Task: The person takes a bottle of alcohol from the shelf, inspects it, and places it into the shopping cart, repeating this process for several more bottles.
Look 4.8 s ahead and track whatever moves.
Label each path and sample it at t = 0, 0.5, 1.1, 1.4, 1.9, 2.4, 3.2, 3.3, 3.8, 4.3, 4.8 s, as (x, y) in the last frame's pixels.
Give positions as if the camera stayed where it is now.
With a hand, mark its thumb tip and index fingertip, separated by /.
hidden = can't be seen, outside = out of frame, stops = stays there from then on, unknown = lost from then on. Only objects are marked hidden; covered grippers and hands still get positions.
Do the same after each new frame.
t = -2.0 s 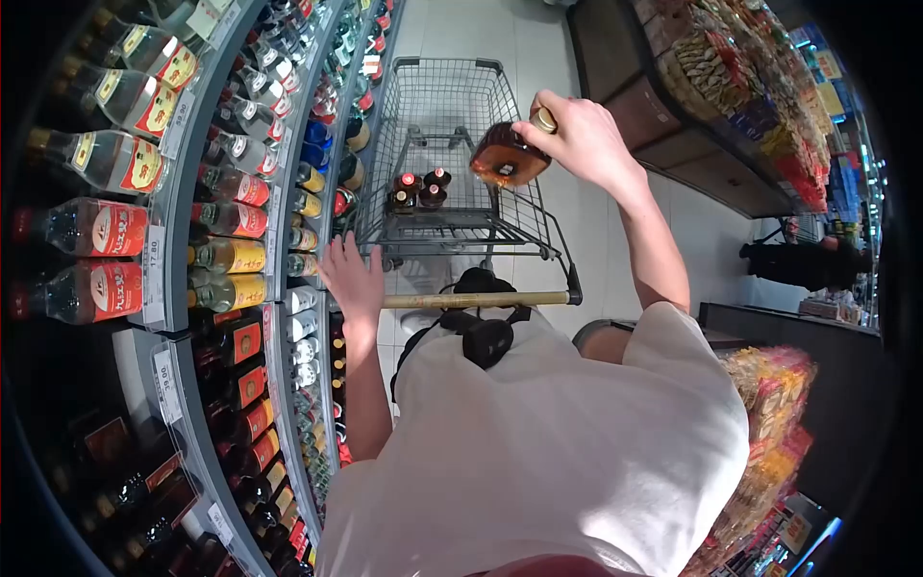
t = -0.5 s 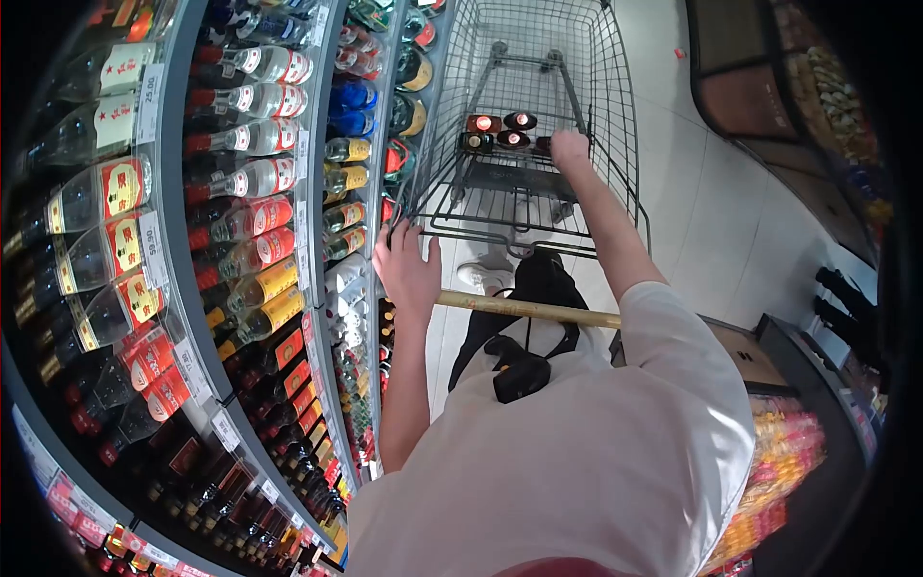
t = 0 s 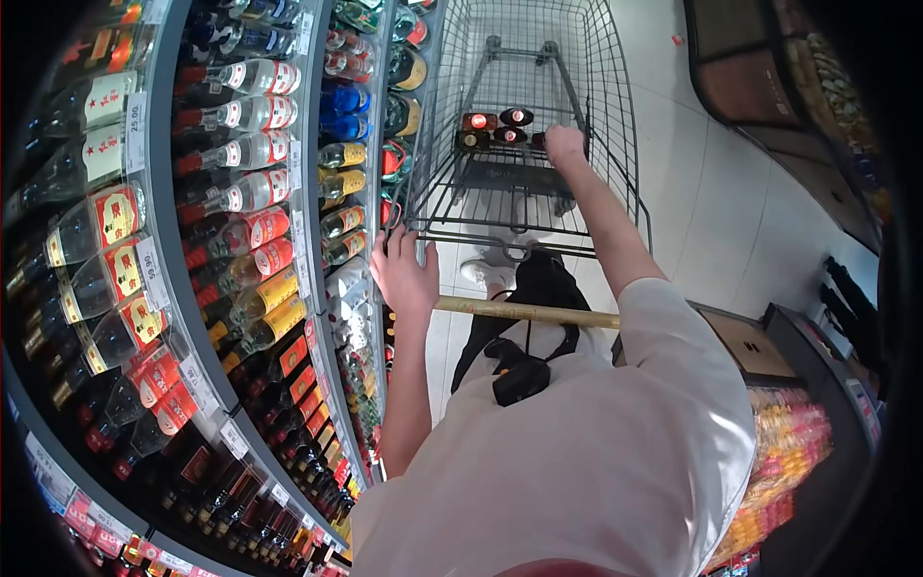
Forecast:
metal shopping cart: (519, 127) (522, 122) (530, 118) (528, 123) (520, 151) (469, 231) (445, 275) (444, 274) (456, 244) (469, 220) (476, 206)
clear bottle with red cap and red label: (156, 426) (156, 426) (156, 426) (156, 426) (156, 426) (156, 426) (156, 426) (156, 426) (156, 426) (150, 426) (168, 447)
left hand: (428, 245)/(412, 233) (428, 246)/(414, 234) (429, 248)/(414, 235) (428, 247)/(415, 239) (421, 281)/(415, 275) (410, 333)/(390, 315) (399, 360)/(385, 348) (398, 363)/(383, 351) (266, 459)/(236, 460) (175, 432)/(153, 440) (189, 449)/(164, 465)
right hand: (548, 140)/(553, 140) (555, 149)/(554, 145) (568, 169)/(571, 153) (565, 180)/(578, 168) (485, 332)/(495, 298) (476, 320)/(498, 308) (461, 343)/(485, 336) (460, 345)/(485, 336) (462, 337)/(489, 332) (468, 322)/(489, 310) (470, 310)/(496, 295)

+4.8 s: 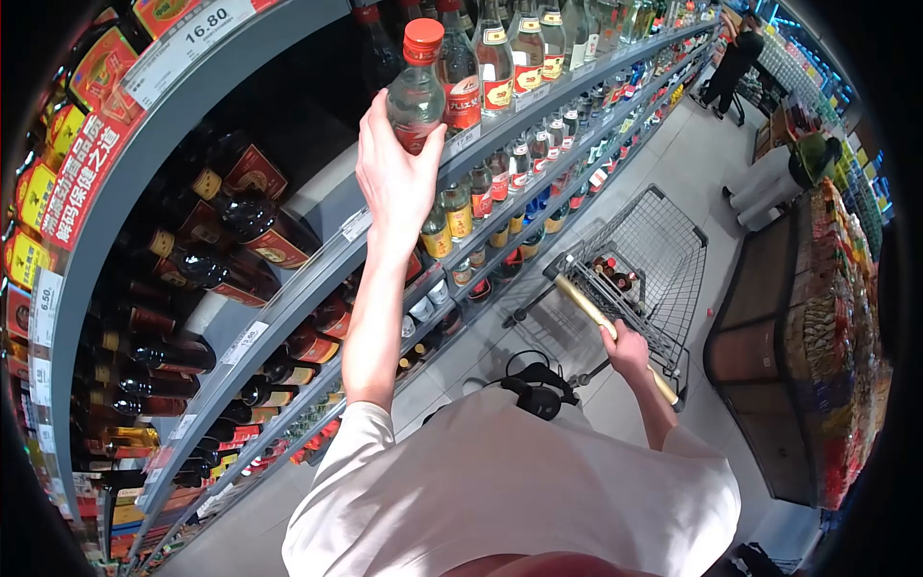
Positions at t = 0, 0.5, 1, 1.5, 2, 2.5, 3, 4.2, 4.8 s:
metal shopping cart: (632, 277) (654, 272) (682, 256) (667, 261) (665, 251) (667, 249) (675, 250) (686, 242) (682, 233)
clear bottle with red cap and red label: (417, 101) (570, 230) (710, 295) (678, 287) (648, 294) (643, 291) (646, 292) (668, 273) (668, 273)
left hand: (439, 129)/(384, 90) (574, 266)/(567, 201) (658, 303)/(659, 265) (599, 278)/(589, 266) (599, 274)/(592, 267) (604, 271)/(597, 266) (607, 267)/(602, 263) (625, 263)/(622, 252) (630, 258)/(625, 250)
right hand: (602, 328)/(615, 334) (623, 311)/(631, 286) (728, 282)/(731, 279) (680, 282)/(682, 282) (649, 289)/(652, 289) (645, 288)/(649, 287) (646, 293)/(653, 288) (670, 326)/(672, 328) (673, 321)/(671, 325)

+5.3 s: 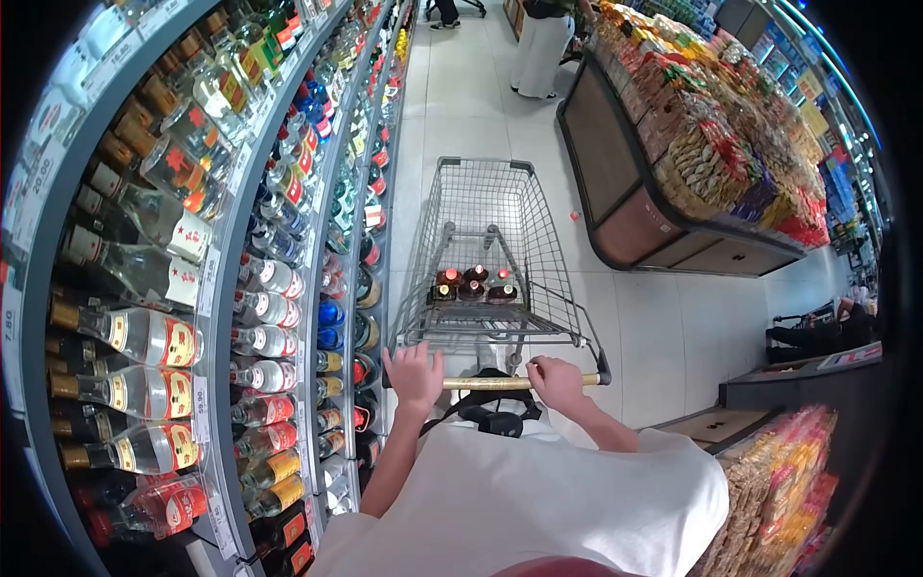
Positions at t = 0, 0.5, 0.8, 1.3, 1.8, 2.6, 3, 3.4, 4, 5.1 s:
metal shopping cart: (483, 263) (498, 233) (496, 238) (505, 256) (512, 251) (513, 252) (516, 252) (480, 251) (473, 265) (473, 261)
left hand: (438, 353)/(428, 346) (437, 328)/(427, 320) (426, 307)/(414, 288) unknown
right hand: (530, 366)/(536, 369) (525, 347)/(531, 359) (526, 344)/(531, 352) (528, 345)/(532, 349) (529, 344)/(535, 350) (529, 344)/(534, 349) (529, 344)/(536, 350) (526, 343)/(535, 349) (528, 356)/(536, 359) (524, 351)/(530, 353)

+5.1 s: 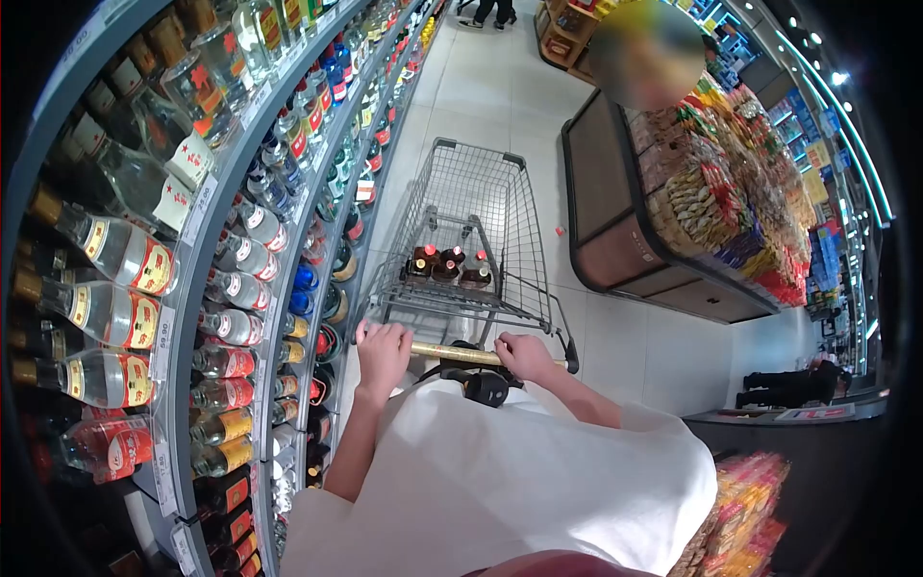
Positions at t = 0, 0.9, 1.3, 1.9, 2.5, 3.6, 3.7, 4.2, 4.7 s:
metal shopping cart: (464, 245) (407, 199) (448, 204) (454, 258) (460, 258) (455, 259) (458, 257) (459, 263) (465, 251)
clear bottle with gold cap and yellow-red label: (101, 378) (101, 378) (101, 378) (101, 378) (101, 378) (111, 352) (108, 351) (96, 358) (103, 427)
left hand: (409, 334)/(404, 336) (336, 534)/(336, 555) (262, 490)/(258, 516) unknown

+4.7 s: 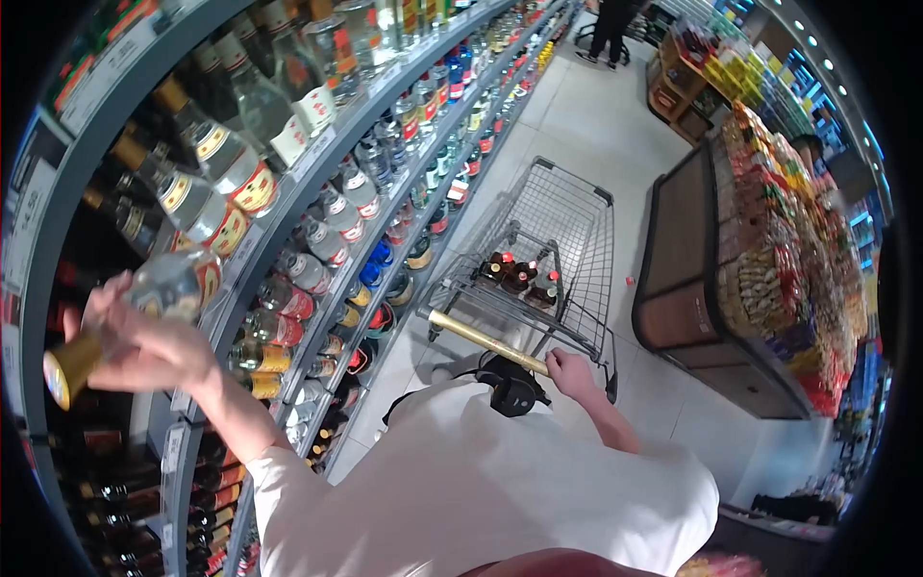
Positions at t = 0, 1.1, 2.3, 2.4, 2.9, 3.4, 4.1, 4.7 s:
metal shopping cart: (541, 267) (639, 231) (573, 234) (573, 232) (581, 229) (592, 221) (600, 210) (619, 200)
clear bottle with gold cap and yellow-red label: (151, 306) (607, 278) (584, 271) (581, 272) (576, 273) (578, 263) (598, 226) (598, 226)
left hand: (107, 299)/(74, 310) (589, 291)/(578, 239) (480, 281)/(474, 270) (481, 280)/(474, 270) (487, 275)/(482, 264) (500, 262)/(495, 253) (516, 243)/(510, 234) (526, 224)/(518, 216)
right hand: (549, 355)/(552, 361) (614, 265)/(630, 267) (593, 265)/(598, 266) (590, 269)/(594, 269) (582, 271)/(586, 271) (583, 262)/(585, 261) (632, 259)/(638, 253) (646, 295)/(655, 292)

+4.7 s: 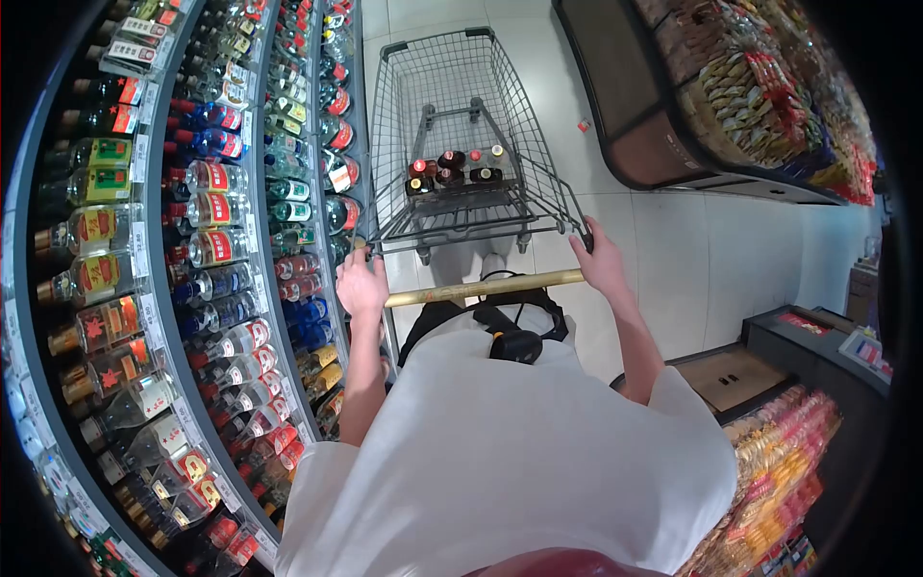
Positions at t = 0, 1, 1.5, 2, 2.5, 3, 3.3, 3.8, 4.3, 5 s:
metal shopping cart: (459, 156) (434, 139) (422, 156) (395, 161) (393, 154) (397, 153) (442, 119) (440, 121) (433, 130) (429, 131)
left hand: (376, 257)/(366, 250) (366, 235)/(355, 228) (366, 227)/(359, 223) (364, 225)/(353, 222) (373, 225)/(367, 219) (372, 220)/(366, 217) (307, 238)/(303, 225) (180, 387)/(165, 389) (133, 454)/(122, 482) (120, 452)/(116, 469)
right hand: (573, 240)/(589, 219) (565, 220)/(576, 202) (568, 211)/(581, 196) (559, 206)/(581, 198) (562, 204)/(586, 197) (565, 204)/(587, 194) (575, 202)/(593, 193) (580, 200)/(598, 194) (568, 198)/(590, 192) (569, 199)/(589, 193)

